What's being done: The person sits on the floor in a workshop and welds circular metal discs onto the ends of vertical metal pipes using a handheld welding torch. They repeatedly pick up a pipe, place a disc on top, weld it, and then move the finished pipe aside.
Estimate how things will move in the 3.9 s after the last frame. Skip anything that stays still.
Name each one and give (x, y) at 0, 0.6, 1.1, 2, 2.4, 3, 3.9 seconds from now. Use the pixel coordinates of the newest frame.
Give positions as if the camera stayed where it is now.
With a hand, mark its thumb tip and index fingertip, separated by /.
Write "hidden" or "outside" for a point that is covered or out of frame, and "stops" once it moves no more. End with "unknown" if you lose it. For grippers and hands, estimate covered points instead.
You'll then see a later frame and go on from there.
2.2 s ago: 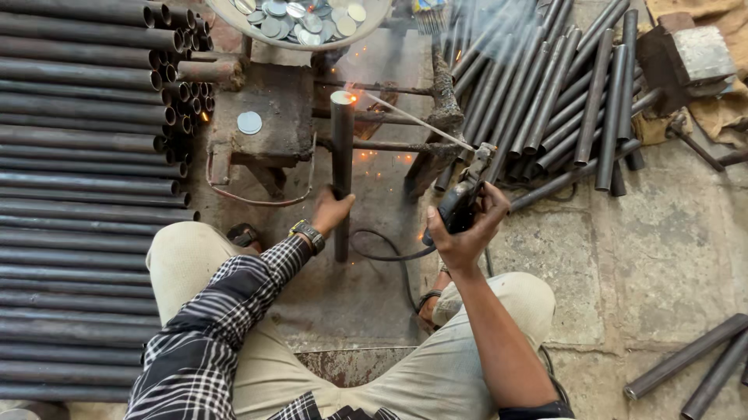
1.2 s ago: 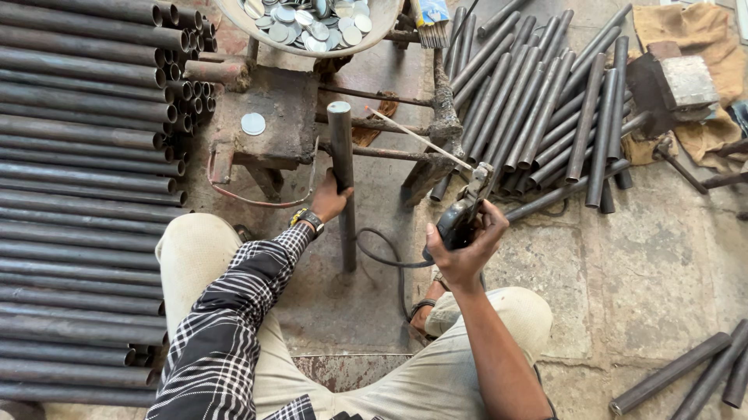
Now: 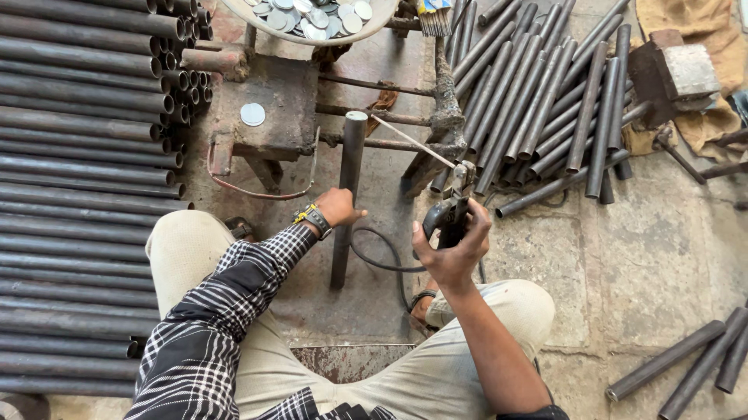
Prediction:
welding electrode holder: (450, 208) (453, 204) (453, 204) (459, 203) (529, 209) (701, 342) (734, 415)
dark steel pipe: (347, 201) (347, 200) (348, 200) (347, 191) (346, 194) (373, 207) (429, 109)
left hand: (365, 215)/(345, 207) (365, 228)/(346, 216) (365, 229)/(345, 219) (364, 226)/(348, 216) (347, 198)/(324, 178) (381, 215)/(373, 196) (447, 123)/(445, 86)
right hand: (418, 223)/(465, 202) (420, 222)/(467, 204) (421, 221)/(467, 205) (424, 226)/(453, 196) (499, 215)/(557, 210) (703, 330)/(738, 359) outside

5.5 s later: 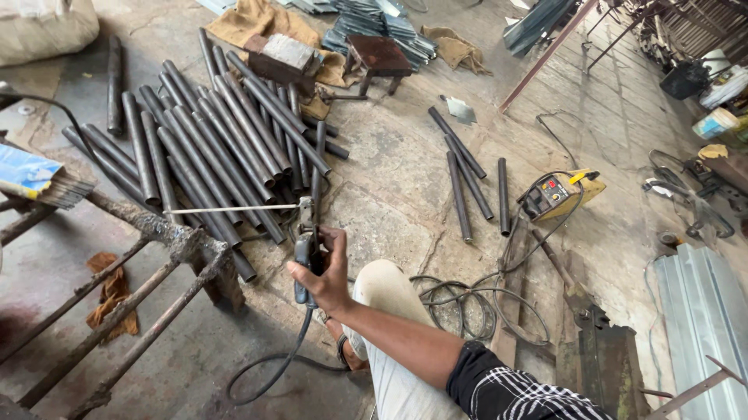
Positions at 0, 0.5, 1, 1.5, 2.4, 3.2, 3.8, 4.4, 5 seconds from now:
welding electrode holder: (306, 250) (310, 252) (300, 242) (305, 247) (298, 250) (242, 290) (231, 293) (231, 312) (217, 319)
dark steel pipe: hidden hidden hidden outside (120, 414) outside stops
right hand: (291, 265)/(316, 235) (293, 263)/(316, 239) (282, 254)/(327, 228) (295, 241)/(318, 223) (285, 249)/(304, 228) (233, 301)/(249, 269) (223, 311)/(236, 274) (224, 336)/(235, 290) (210, 344)/(221, 296)

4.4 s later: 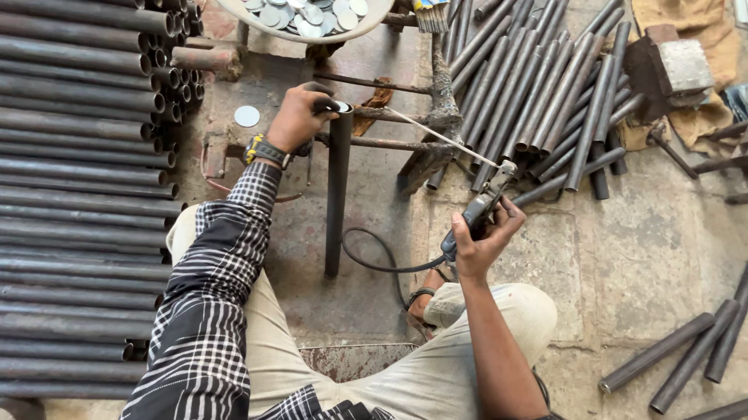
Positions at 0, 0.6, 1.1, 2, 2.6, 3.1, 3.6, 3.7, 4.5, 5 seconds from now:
welding electrode holder: (479, 210) (471, 202) (464, 202) (455, 197) (449, 196) (447, 193) (443, 191) (445, 188) (438, 193) (442, 197)
left hand: (336, 115)/(333, 102) (343, 105)/(336, 95) (344, 106)/(336, 96) (336, 109)/(330, 97) (333, 107)/(326, 96) (329, 104)/(324, 97) (329, 103)/(323, 97) (329, 103)/(322, 97) (310, 72)/(325, 97) (317, 76)/(319, 66)
right hand: (458, 217)/(499, 201) (449, 210)/(490, 194) (439, 212)/(481, 195) (429, 208)/(473, 190) (423, 209)/(467, 187) (422, 207)/(465, 186) (420, 205)/(459, 183) (420, 205)/(460, 183) (410, 210)/(455, 189) (411, 214)/(455, 192)

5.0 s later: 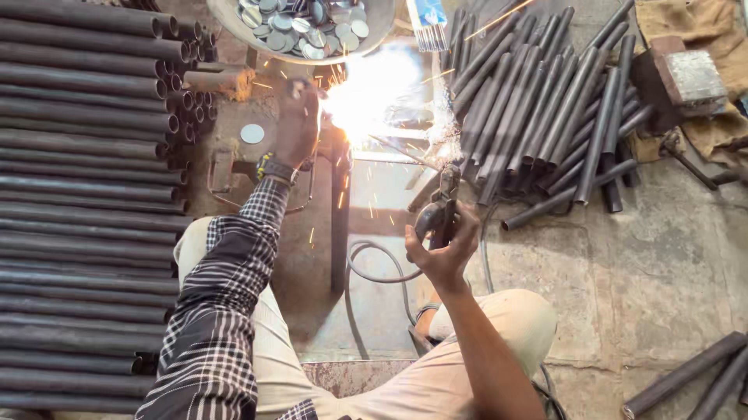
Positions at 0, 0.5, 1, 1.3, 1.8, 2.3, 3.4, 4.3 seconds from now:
welding electrode holder: (439, 210) (452, 209) (448, 209) (449, 210) (438, 209) (435, 212) (483, 207) (729, 417)
dark steel pipe: (339, 208) (340, 209) (339, 206) (346, 205) (332, 217) (337, 216) (336, 213) (376, 242)
round metal disc: (338, 124) (339, 126) (334, 124) (336, 124) (346, 132) (352, 131) (349, 129) (406, 189)
left hand: (317, 101)/(319, 92) (361, 226)/(349, 221) (351, 199)/(331, 182) (353, 193)/(340, 179) (342, 203)/(336, 189) (347, 217)/(328, 206) (345, 228)/(332, 214) (377, 251)/(372, 230)
right hand: (410, 228)/(452, 204) (423, 223)/(471, 203) (420, 223)/(465, 203) (420, 223)/(464, 203) (412, 227)/(452, 205) (408, 227)/(447, 208) (451, 215)/(500, 204) (746, 416)/outside

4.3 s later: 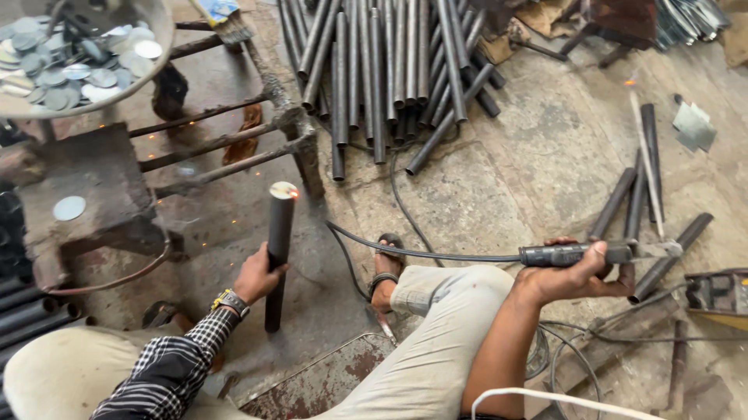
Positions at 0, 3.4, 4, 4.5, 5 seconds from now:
welding electrode holder: (594, 253) hidden (435, 155) (447, 179) (435, 180)
dark steel pipe: hidden outside outside (196, 164) (217, 201)
left hand: (286, 263)/(271, 246) outside outside (226, 184)/(192, 171) (241, 206)/(205, 197)

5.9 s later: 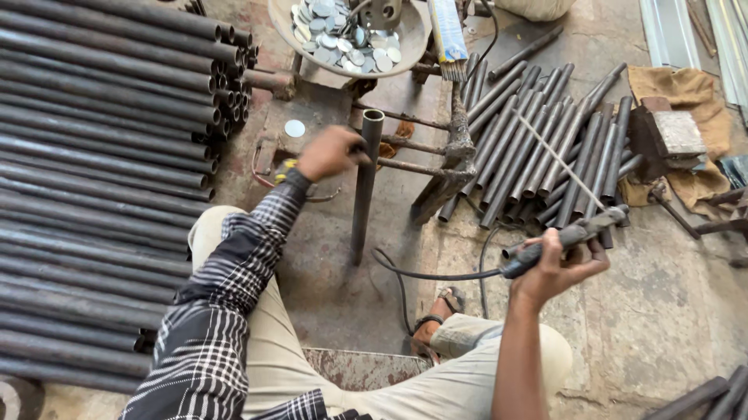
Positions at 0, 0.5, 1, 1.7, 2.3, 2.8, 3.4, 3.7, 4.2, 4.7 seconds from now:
welding electrode holder: (566, 240) (565, 251) (634, 312) (649, 312) (547, 249) (508, 234) (489, 223) (492, 223) (485, 214) (482, 214)
dark steel pipe: (365, 189) (365, 189) (354, 165) (446, 133) (364, 191) (356, 187) (359, 186) (358, 193) stops
round metal disc: (294, 128) (294, 128) (294, 128) (294, 128) (294, 128) (294, 128) (294, 128) (294, 128) (291, 128) (339, 109)
left hand: (365, 161)/(364, 152) (385, 234)/(387, 228) (367, 191)/(362, 187) (440, 162)/(445, 106) (367, 218)/(356, 194) (360, 213)/(345, 189) (368, 211)/(348, 192) (378, 229)/(369, 218) (301, 137)/(278, 116) (334, 108)/(330, 103)
right hand: (547, 233)/(588, 239) (552, 242)/(588, 252) (654, 306)/(671, 324) (655, 303)/(675, 322) (530, 247)/(568, 247) (489, 237)/(525, 231) (476, 220)/(492, 215) (493, 219)/(502, 212) (459, 224)/(501, 202) (453, 230)/(500, 204)

